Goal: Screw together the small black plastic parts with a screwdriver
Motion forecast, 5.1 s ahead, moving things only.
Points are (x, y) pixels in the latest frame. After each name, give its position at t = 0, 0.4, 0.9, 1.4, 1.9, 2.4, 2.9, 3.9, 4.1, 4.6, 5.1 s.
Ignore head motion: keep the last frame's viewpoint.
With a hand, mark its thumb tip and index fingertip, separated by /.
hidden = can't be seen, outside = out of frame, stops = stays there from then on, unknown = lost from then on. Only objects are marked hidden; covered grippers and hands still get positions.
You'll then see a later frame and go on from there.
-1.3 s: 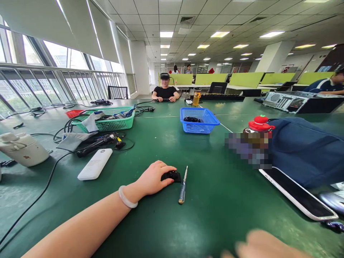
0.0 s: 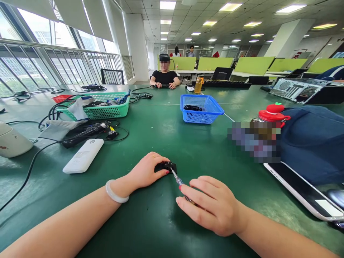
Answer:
clear-handled screwdriver: (182, 185) (179, 188) (178, 183) (177, 182) (177, 182) (175, 184) (179, 187) (177, 183) (176, 183) (173, 185) (176, 184)
right hand: (189, 204)/(179, 202) (180, 204)/(176, 199) (183, 194)/(177, 193) (180, 195)/(175, 193) (177, 193)/(175, 189) (177, 196)/(175, 195) (177, 200)/(180, 195) (179, 199)/(176, 199) (179, 202)/(175, 204) (176, 208)/(174, 206) (180, 199)/(175, 199)

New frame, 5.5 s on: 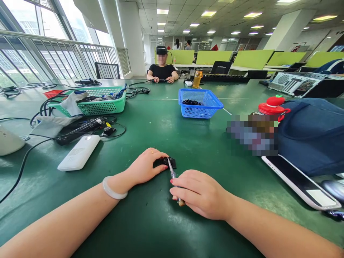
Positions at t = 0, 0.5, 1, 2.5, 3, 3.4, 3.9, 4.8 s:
clear-handled screwdriver: (174, 178) (175, 177) (178, 177) (180, 184) (190, 175) (182, 177) (185, 171) (178, 160)
small black plastic parts: (164, 163) (165, 162) (164, 162) (167, 164) (167, 158) (167, 159) (164, 158) (148, 147)
left hand: (166, 165)/(169, 158) (166, 166)/(169, 158) (166, 166)/(169, 160) (165, 171)/(170, 149) (165, 164)/(167, 143) (165, 163)/(167, 143) (159, 156)/(156, 134) (149, 155)/(152, 145)
right hand: (178, 193)/(172, 193) (181, 193)/(174, 191) (186, 197)/(178, 192) (186, 200)/(179, 199) (193, 188)/(187, 187) (188, 189)/(181, 191) (188, 175)/(183, 176) (182, 164)/(173, 157)

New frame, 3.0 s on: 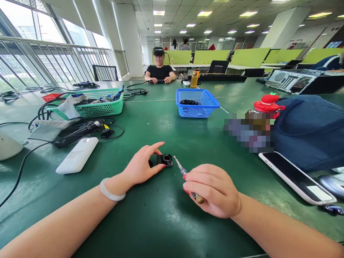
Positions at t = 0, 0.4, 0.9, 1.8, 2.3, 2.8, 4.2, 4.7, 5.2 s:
clear-handled screwdriver: (186, 176) (178, 178) (181, 172) (175, 162) stops
small black plastic parts: (164, 160) (165, 160) (162, 160) (146, 149) (111, 145) (110, 146) hidden (110, 141) (111, 143)
left hand: (163, 165)/(165, 144) (163, 164)/(164, 145) (157, 158)/(153, 137) (147, 157)/(151, 147) (105, 152)/(114, 143) (109, 148)/(109, 142) unknown
right hand: (189, 189)/(183, 188) (185, 190)/(177, 191) (184, 176)/(179, 177) (180, 165)/(170, 159) stops

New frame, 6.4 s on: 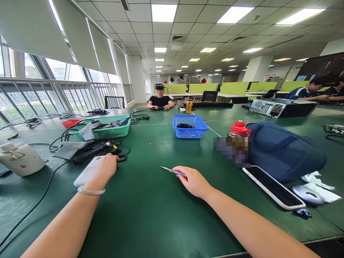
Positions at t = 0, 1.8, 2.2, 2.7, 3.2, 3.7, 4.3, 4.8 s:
small black plastic parts: (121, 158) (120, 158) (120, 159) (120, 159) (121, 158) (118, 160) (117, 161) (115, 162)

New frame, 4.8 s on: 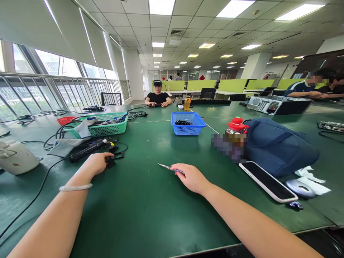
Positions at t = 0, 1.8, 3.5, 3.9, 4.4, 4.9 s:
left hand: (106, 162)/(111, 156) (107, 160)/(114, 155) (107, 152)/(110, 150) (105, 156)/(112, 147) (109, 155)/(111, 153) unknown

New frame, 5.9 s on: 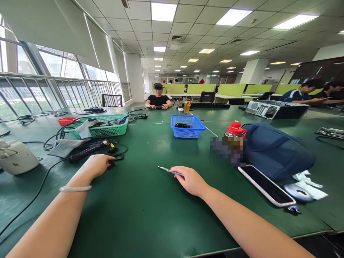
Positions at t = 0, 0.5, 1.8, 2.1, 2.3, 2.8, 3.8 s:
small black plastic parts: (113, 161) (115, 161) hidden (117, 166) (136, 166) (158, 177) (156, 171)

